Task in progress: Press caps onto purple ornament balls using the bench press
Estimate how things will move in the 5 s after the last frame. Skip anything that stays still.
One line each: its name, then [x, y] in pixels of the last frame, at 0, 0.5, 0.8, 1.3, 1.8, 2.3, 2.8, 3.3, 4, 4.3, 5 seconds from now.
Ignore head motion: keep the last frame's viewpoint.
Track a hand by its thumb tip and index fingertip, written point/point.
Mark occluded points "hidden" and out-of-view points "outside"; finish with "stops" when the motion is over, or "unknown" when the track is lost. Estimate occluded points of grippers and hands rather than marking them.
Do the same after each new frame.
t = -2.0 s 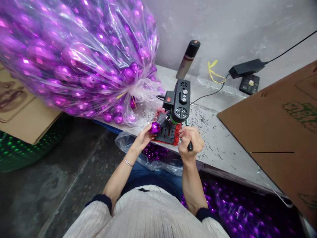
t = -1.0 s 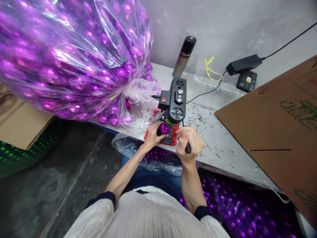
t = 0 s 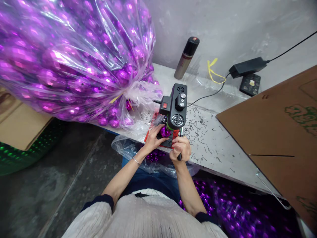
black press lever handle: [180, 154] [175, 152] [187, 151] [182, 153] [182, 154] [182, 153] [182, 154] [182, 155] [180, 155] stops
purple ornament ball: hidden hidden hidden [129, 104] [135, 107] [150, 126] [161, 130] [164, 132] stops
left hand: [169, 139]/[165, 124] [168, 137]/[165, 124] [166, 142]/[164, 129] [138, 117]/[139, 109] [138, 110]/[135, 102] [153, 127]/[151, 118] [165, 136]/[159, 124] [169, 137]/[164, 124] stops
right hand: [177, 146]/[171, 146] [174, 146]/[169, 147] [182, 140]/[175, 145] [179, 142]/[173, 147] [179, 143]/[172, 148] [178, 143]/[173, 148] [178, 143]/[173, 147] [179, 143]/[173, 146] [177, 145]/[171, 146] stops

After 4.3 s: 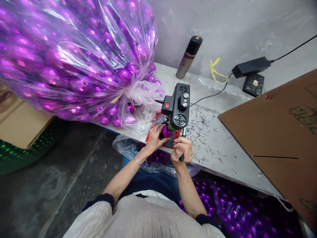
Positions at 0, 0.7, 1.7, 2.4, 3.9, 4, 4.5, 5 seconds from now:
purple ornament ball: [131, 108] [131, 108] [131, 108] [136, 110] [164, 131] stops
left hand: [170, 137]/[165, 125] [169, 137]/[166, 125] [157, 148]/[158, 139] [143, 111]/[136, 104] [169, 137]/[165, 126] [170, 136]/[166, 127] stops

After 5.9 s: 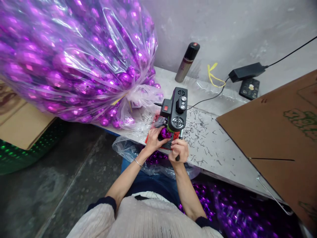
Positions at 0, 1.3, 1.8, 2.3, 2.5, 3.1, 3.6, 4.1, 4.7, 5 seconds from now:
black press lever handle: [178, 155] [182, 156] [182, 156] [191, 153] [192, 153] [188, 155] [187, 156] [181, 156] [180, 157] [176, 155]
purple ornament ball: hidden hidden [142, 119] [154, 126] [159, 131] [163, 132] [165, 134] stops
left hand: [171, 140]/[165, 128] [144, 105]/[142, 102] [142, 119]/[141, 112] [153, 126]/[153, 122] [160, 131]/[157, 124] [166, 137]/[160, 125] [169, 141]/[165, 128] stops
right hand: [176, 148]/[170, 148] [179, 145]/[173, 149] [179, 145]/[173, 149] [185, 140]/[178, 145] [186, 138]/[179, 144] [183, 142]/[176, 147] [182, 143]/[176, 147] [177, 147]/[172, 147] stops

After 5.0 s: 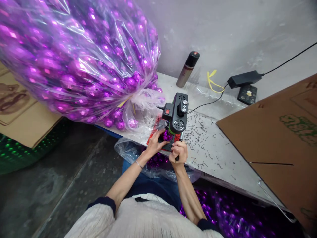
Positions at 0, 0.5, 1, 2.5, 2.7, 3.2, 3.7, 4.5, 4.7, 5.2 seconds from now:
black press lever handle: [177, 155] [187, 155] [185, 155] [184, 155] [184, 155] [189, 154] [186, 155] [185, 155] [182, 156] [181, 156]
purple ornament ball: [167, 136] [165, 154] hidden hidden hidden hidden hidden hidden hidden hidden
purple ornament ball: hidden hidden hidden [151, 121] [147, 118] [161, 136] [165, 133] stops
left hand: [169, 141]/[166, 129] [167, 165]/[169, 154] [139, 120]/[135, 122] [155, 123]/[151, 115] [148, 116]/[147, 113] [165, 140]/[159, 130] [167, 139]/[163, 128] [169, 142]/[166, 129] stops
right hand: [178, 148]/[172, 149] [184, 143]/[178, 148] [182, 144]/[176, 148] [181, 145]/[175, 149] [182, 145]/[175, 149] [184, 141]/[178, 147] [182, 143]/[177, 149] [181, 145]/[175, 148] [179, 147]/[173, 148] [178, 148]/[173, 149]

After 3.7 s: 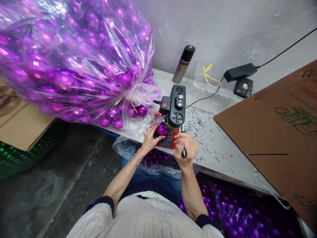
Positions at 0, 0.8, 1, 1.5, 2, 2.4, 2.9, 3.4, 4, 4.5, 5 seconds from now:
black press lever handle: [184, 151] [183, 152] [180, 153] [179, 153] [189, 147] [184, 150] [181, 150] [189, 147] [186, 149] [184, 153] [180, 154]
purple ornament ball: [162, 130] [165, 131] [164, 132] [164, 131] [163, 134] [158, 160] hidden hidden hidden hidden hidden
purple ornament ball: [143, 110] [143, 110] [143, 110] [143, 110] [143, 110] [143, 110] [145, 112] [158, 134] [163, 133] stops
left hand: [165, 136]/[160, 125] [167, 139]/[164, 126] [167, 139]/[164, 126] [167, 139]/[164, 126] [165, 141]/[163, 129] [154, 133]/[152, 122] [150, 114]/[145, 106] [163, 137]/[156, 127] [167, 140]/[163, 127] stops

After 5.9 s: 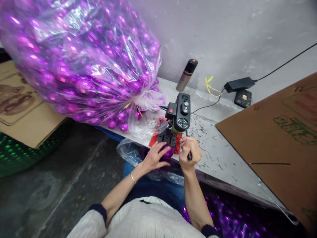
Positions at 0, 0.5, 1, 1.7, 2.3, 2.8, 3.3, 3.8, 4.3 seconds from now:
black press lever handle: [189, 153] [186, 155] [189, 154] [190, 153] [193, 145] stops
purple ornament ball: hidden hidden [150, 125] [154, 133] [163, 148] hidden hidden hidden hidden
purple ornament ball: hidden hidden hidden hidden hidden [148, 110] [144, 108] [144, 111] [153, 129]
left hand: [170, 165]/[170, 147] [141, 112]/[144, 111] [151, 127]/[149, 119] [158, 136]/[152, 127] [162, 147]/[163, 142] [147, 127]/[145, 124] [145, 115]/[142, 109] [147, 113]/[146, 108] [151, 127]/[153, 124]
right hand: [186, 143]/[180, 148] [183, 145]/[177, 149] [184, 143]/[178, 148] [184, 142]/[179, 147] [169, 156]/[189, 141] unknown

